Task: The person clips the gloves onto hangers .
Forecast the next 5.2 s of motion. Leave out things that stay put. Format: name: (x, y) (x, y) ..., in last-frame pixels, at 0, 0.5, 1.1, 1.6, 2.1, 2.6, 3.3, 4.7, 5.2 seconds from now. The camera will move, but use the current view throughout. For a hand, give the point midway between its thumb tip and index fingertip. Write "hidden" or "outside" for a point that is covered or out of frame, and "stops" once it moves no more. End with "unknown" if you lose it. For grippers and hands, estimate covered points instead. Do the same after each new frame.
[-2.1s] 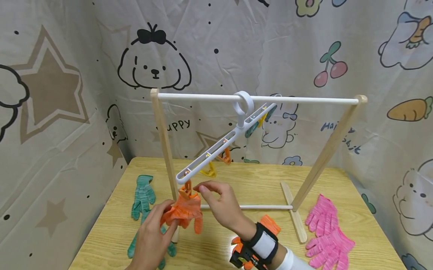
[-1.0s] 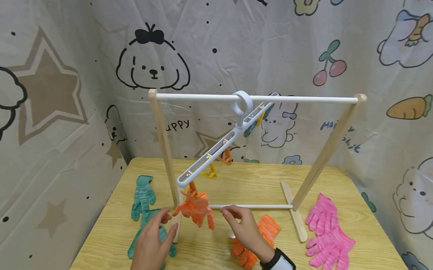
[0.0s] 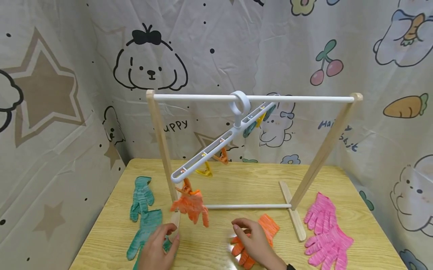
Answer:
orange knit glove: (258, 238) (258, 238) (258, 238) (258, 238) (258, 238) (258, 241) (260, 241) (262, 233) (264, 229)
left hand: (177, 227) (186, 231) (195, 234) (200, 236) (208, 241) (216, 246) (222, 250) (222, 245) (224, 243)
right hand: (228, 220) (240, 219) (250, 219) (262, 218) (266, 224) (263, 228) (266, 230) (262, 217) (262, 214)

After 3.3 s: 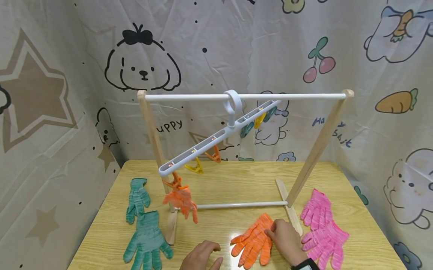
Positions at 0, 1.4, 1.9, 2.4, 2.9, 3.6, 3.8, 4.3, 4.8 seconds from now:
orange knit glove: (255, 239) (256, 232) (258, 228) (261, 222) (259, 219) (258, 215) (255, 211) (249, 205) (243, 202)
left hand: (219, 249) (219, 245) (221, 242) (223, 239) (226, 234) (231, 225) (230, 222) (223, 212) (219, 208)
right hand: (263, 228) (259, 215) (259, 212) (260, 209) (260, 208) (258, 205) (255, 202) (249, 197) (242, 195)

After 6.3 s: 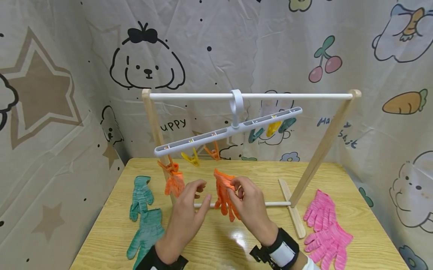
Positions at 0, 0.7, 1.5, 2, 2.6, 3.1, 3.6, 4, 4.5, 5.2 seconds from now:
orange knit glove: (225, 193) (220, 192) (218, 193) (216, 192) (213, 191) (211, 188) (211, 186) stops
left hand: (206, 186) (194, 170) (187, 154) (186, 146) (191, 143) (192, 144) (193, 150) (192, 153) stops
right hand: (224, 185) (221, 184) (218, 185) (217, 184) (214, 182) (212, 181) (211, 178) (211, 178) (210, 174) (207, 172)

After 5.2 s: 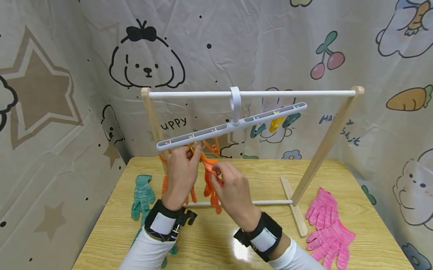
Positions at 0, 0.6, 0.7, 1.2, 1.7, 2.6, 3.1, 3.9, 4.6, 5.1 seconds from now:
left hand: (194, 153) (196, 150) (197, 150) (198, 149) (200, 154) (208, 166) (207, 172) (213, 183) (212, 195) (209, 201)
right hand: (208, 171) (207, 171) (206, 171) (206, 173) (208, 174) (210, 174) (211, 176) (217, 178) (216, 193) (217, 201)

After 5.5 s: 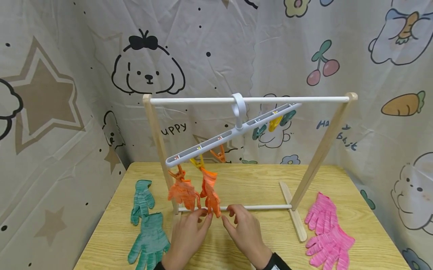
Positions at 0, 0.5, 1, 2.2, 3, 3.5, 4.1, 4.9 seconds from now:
left hand: (208, 210) (208, 216) (208, 226) (207, 231) (200, 231) (194, 231) (182, 231) (164, 223)
right hand: (220, 211) (221, 219) (224, 225) (225, 236) (218, 236) (211, 238) (203, 240) (194, 244)

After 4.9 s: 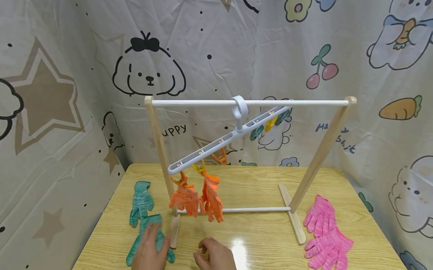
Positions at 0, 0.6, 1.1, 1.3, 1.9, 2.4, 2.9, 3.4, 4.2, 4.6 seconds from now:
green knit glove: (149, 240) (147, 243) (149, 249) (151, 249) (154, 249) (156, 248) (159, 247) (163, 247) (169, 247) (172, 248)
left hand: (164, 225) (158, 234) (155, 243) (153, 246) (151, 246) (152, 244) (155, 243) (158, 244) (164, 241) (168, 243)
right hand: (193, 246) (193, 248) (193, 247) (193, 247) (193, 247) (192, 245) (194, 242) (196, 242) (205, 242) (208, 240)

